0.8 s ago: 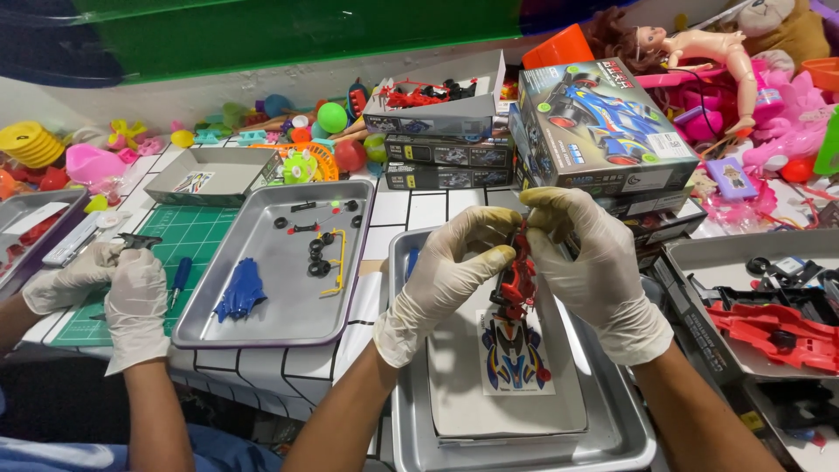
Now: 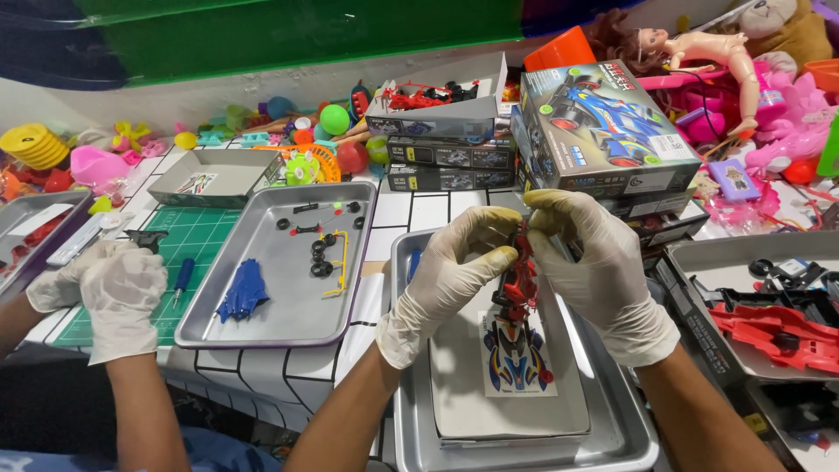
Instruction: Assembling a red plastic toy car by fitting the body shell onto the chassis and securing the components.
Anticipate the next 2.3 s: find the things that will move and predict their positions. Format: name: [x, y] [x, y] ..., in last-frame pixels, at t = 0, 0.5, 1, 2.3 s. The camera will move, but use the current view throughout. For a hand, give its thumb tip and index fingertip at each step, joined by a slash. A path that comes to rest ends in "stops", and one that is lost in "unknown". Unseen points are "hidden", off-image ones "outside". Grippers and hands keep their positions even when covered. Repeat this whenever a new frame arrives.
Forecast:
red plastic toy car: [518, 279] [519, 282] [518, 282] [465, 239]
left hand: [522, 255]/[519, 219] [525, 258]/[522, 223] [524, 256]/[522, 222] [435, 202]/[435, 171]
right hand: [534, 230]/[534, 202] [540, 229]/[535, 204] [527, 225]/[526, 208] [528, 235]/[521, 217]

